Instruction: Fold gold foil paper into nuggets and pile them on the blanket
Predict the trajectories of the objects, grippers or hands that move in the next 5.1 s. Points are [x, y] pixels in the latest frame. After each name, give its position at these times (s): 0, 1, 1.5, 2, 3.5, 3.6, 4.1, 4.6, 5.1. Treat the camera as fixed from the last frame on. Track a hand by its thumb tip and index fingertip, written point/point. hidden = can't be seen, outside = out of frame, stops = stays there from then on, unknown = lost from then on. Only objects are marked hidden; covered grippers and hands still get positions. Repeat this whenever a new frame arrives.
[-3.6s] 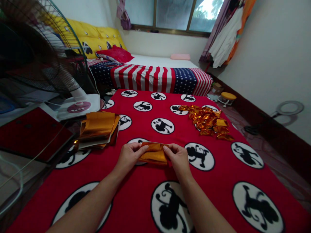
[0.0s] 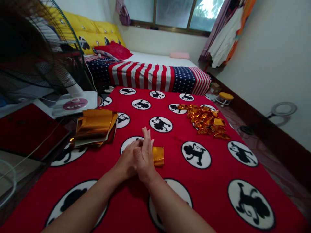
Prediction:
gold foil paper sheet: [156, 156] [152, 154] [152, 154] [155, 156] [153, 155] [157, 154] [145, 154] [149, 155] [159, 133]
right hand: [133, 146]/[143, 129] [148, 187]/[152, 160] [151, 184]/[153, 160] [120, 186]/[135, 152] [114, 173]/[133, 144] [125, 173]/[139, 145] [153, 169]/[152, 150] [157, 160]/[161, 140] [167, 135]/[166, 127]

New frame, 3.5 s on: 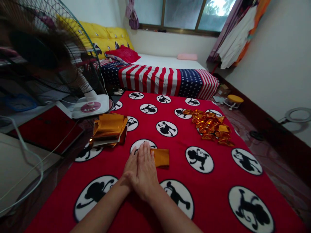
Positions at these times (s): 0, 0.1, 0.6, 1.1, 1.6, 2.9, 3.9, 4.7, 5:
gold foil paper sheet: [159, 157] [163, 157] [151, 156] [155, 157] [165, 138] [162, 148] [160, 150] stops
left hand: [150, 161]/[153, 147] [149, 161]/[153, 148] [173, 170]/[169, 149] [152, 160]/[150, 142] [154, 140]/[158, 132] [154, 156]/[157, 157] [150, 154]/[151, 155] stops
right hand: [126, 171]/[141, 146] [134, 172]/[146, 148] [159, 170]/[158, 153] [162, 162]/[167, 144] [172, 141]/[171, 134] [169, 157]/[166, 159] [171, 157]/[171, 159] [166, 159]/[170, 163] [167, 156]/[171, 161]

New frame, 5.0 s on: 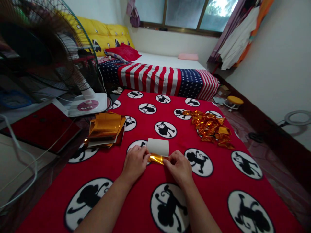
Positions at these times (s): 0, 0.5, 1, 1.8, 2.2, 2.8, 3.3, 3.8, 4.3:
left hand: [148, 154]/[147, 155] [147, 155]/[146, 158] [145, 154]/[146, 156] [146, 154]/[145, 157] [146, 154]/[146, 155] [152, 158]/[152, 157] [153, 160]/[152, 157] [151, 160]/[152, 157] [145, 156]/[152, 157]
right hand: [166, 159]/[169, 164] [167, 158]/[169, 163] [168, 157]/[169, 162] [169, 156]/[170, 162] [169, 158]/[170, 158] [165, 156]/[165, 157] [159, 159]/[166, 157] [166, 162]/[166, 157] [170, 160]/[166, 157]

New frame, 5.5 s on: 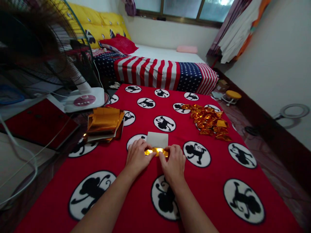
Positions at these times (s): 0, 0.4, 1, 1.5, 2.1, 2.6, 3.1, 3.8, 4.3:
left hand: [154, 152]/[151, 150] [147, 151]/[152, 149] [146, 150]/[152, 149] [144, 150]/[152, 149] [149, 150]/[151, 149] [155, 153]/[151, 150] [143, 151]/[152, 150] [151, 151]/[147, 139] [152, 155]/[147, 136]
right hand: [162, 152]/[165, 150] [170, 154]/[165, 151] [169, 153]/[165, 151] [168, 152]/[165, 150] [165, 153]/[165, 150] [162, 153]/[165, 150] [169, 155]/[165, 150] [166, 150]/[174, 141] [165, 151]/[174, 135]

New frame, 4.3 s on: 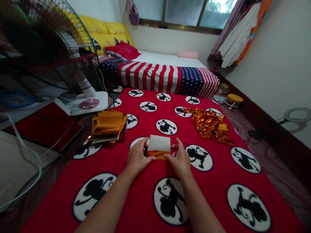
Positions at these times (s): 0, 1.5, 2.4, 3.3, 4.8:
gold foil paper sheet: [159, 147] [162, 144] [158, 145] [153, 141] [160, 141]
left hand: [154, 158]/[150, 139] [156, 148]/[154, 152] [156, 150]/[155, 147] [153, 146]/[152, 143] [151, 146]/[153, 147]
right hand: [167, 154]/[176, 138] [164, 151]/[164, 147] [171, 149]/[169, 154] [174, 146]/[170, 151] [175, 149]/[175, 142]

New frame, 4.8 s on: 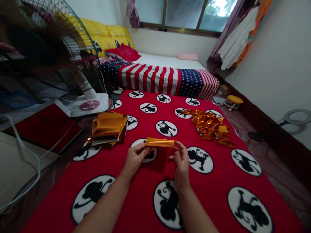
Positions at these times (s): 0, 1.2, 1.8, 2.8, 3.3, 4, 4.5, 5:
gold foil paper sheet: [160, 143] [158, 164] [158, 161] [159, 157] stops
left hand: [151, 147]/[153, 148] [155, 155]/[157, 150] [155, 157]/[156, 148] [155, 154]/[153, 148] stops
right hand: [175, 151]/[175, 144] [166, 154]/[165, 152] [163, 159]/[164, 150] [165, 155]/[171, 150] stops

